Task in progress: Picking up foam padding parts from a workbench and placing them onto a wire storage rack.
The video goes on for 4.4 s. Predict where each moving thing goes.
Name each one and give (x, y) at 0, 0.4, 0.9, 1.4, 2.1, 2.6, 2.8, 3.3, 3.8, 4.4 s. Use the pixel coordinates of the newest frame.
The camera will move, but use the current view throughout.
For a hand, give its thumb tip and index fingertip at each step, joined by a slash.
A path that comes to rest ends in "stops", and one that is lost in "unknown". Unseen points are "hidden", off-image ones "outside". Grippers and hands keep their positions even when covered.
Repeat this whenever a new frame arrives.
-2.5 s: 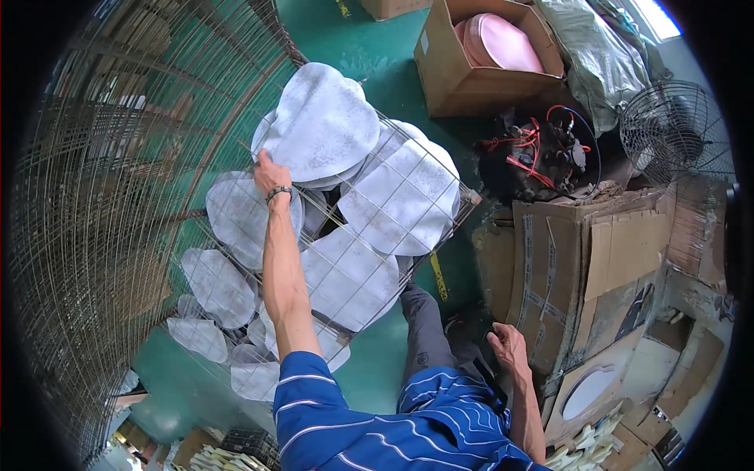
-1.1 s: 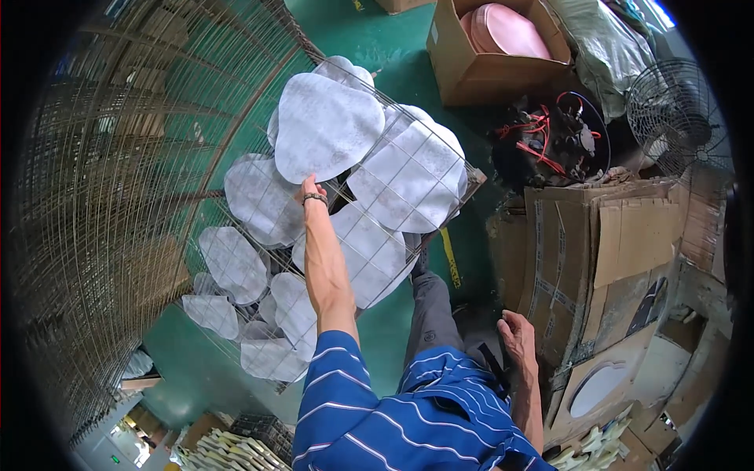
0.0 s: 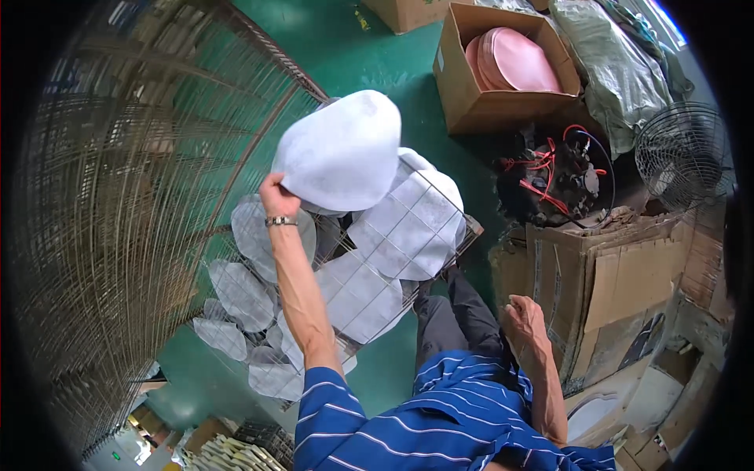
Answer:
white saddle-shaped foam pad: (342, 152) (328, 161) (335, 165) stops
left hand: (279, 172)/(285, 162) (275, 184)/(272, 180) (291, 203)/(289, 198) (400, 288)/(405, 280) (428, 331)/(421, 322) (463, 332)/(455, 319) (458, 328)/(450, 316) (436, 321)/(428, 308) (445, 337)/(436, 326) (444, 339)/(437, 324)
right hand: (510, 309)/(514, 298) (509, 311)/(513, 301) (534, 319)/(515, 302) (547, 389)/(537, 369) (564, 393)/(575, 394) (549, 395)/(558, 387) (557, 406)/(557, 395) (567, 427)/(571, 414) (578, 399)/(560, 403) (559, 396)/(542, 399)

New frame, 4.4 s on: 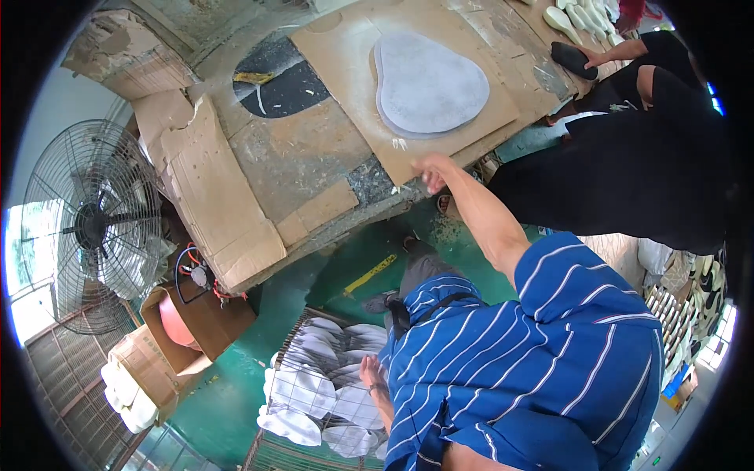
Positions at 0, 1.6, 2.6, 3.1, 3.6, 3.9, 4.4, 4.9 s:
left hand: (367, 355)/(364, 353) (365, 354)/(363, 353) (364, 358)/(362, 356) (372, 357)/(370, 355) (359, 357)/(358, 355) (366, 357)/(363, 355) (355, 340)/(353, 337) (336, 335)/(335, 331)
right hand: (410, 160)/(425, 180) (395, 160)/(385, 133) (359, 157)/(361, 118) (361, 190)/(361, 157) (414, 170)/(374, 175) (382, 150)/(394, 131) (389, 199)/(395, 201) (411, 188)/(400, 200)

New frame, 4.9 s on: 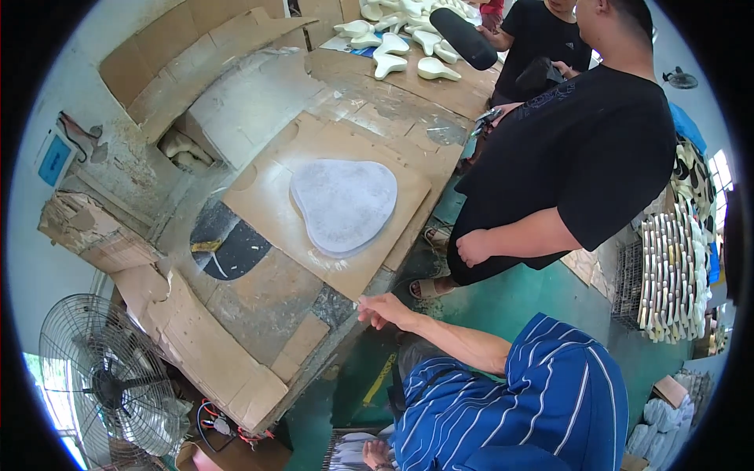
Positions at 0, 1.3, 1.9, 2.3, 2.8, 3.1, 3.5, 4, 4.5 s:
left hand: (366, 441)/(364, 438) (377, 429)/(376, 426) (385, 440)/(381, 438) (387, 441)/(384, 439) (388, 446)/(385, 444) (391, 450)/(389, 448) (396, 446)/(393, 444) stops
right hand: (363, 299)/(361, 312) (369, 286)/(361, 309) (366, 285)/(344, 332) (359, 287)/(360, 308) (350, 259)/(369, 259) (354, 260)/(366, 275) (361, 261)/(358, 269) (371, 267)/(358, 276) (348, 290)/(356, 297)

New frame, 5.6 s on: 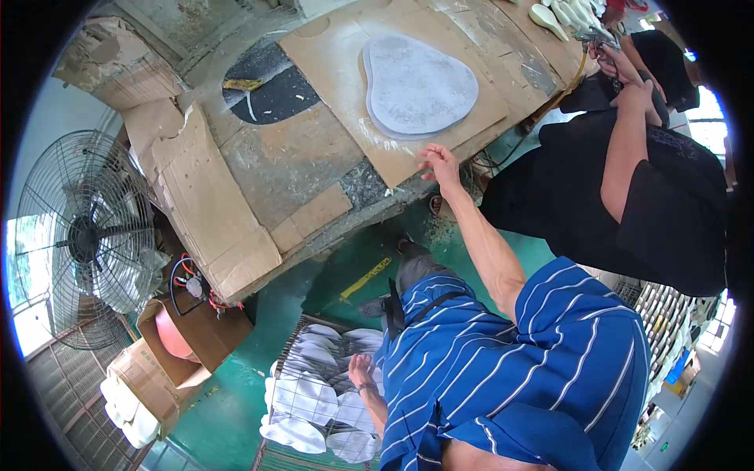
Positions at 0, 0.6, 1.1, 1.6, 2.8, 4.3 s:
right hand: (430, 151)/(427, 147) (427, 177)/(417, 154) (429, 162)/(428, 146) (418, 179)/(413, 160) (329, 130)/(355, 98) (425, 177)/(429, 177)

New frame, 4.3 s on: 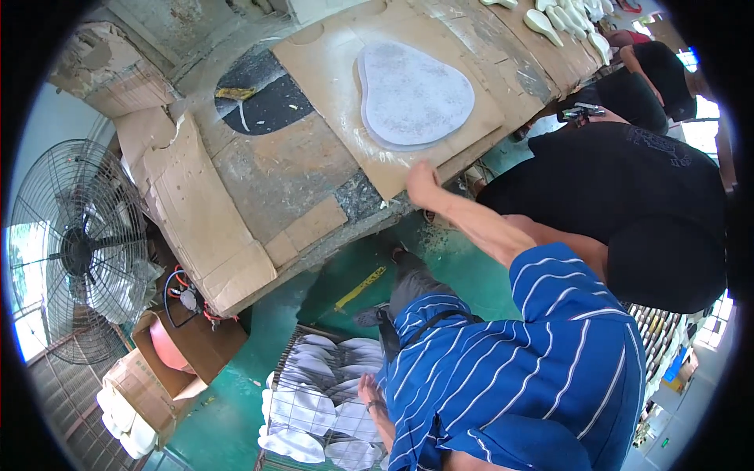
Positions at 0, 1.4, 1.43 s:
left hand: (368, 374)/(363, 372) (358, 363)/(354, 359) (357, 362)/(353, 358)
right hand: (420, 188)/(424, 188) (431, 160)/(433, 166) (432, 161)/(433, 167)

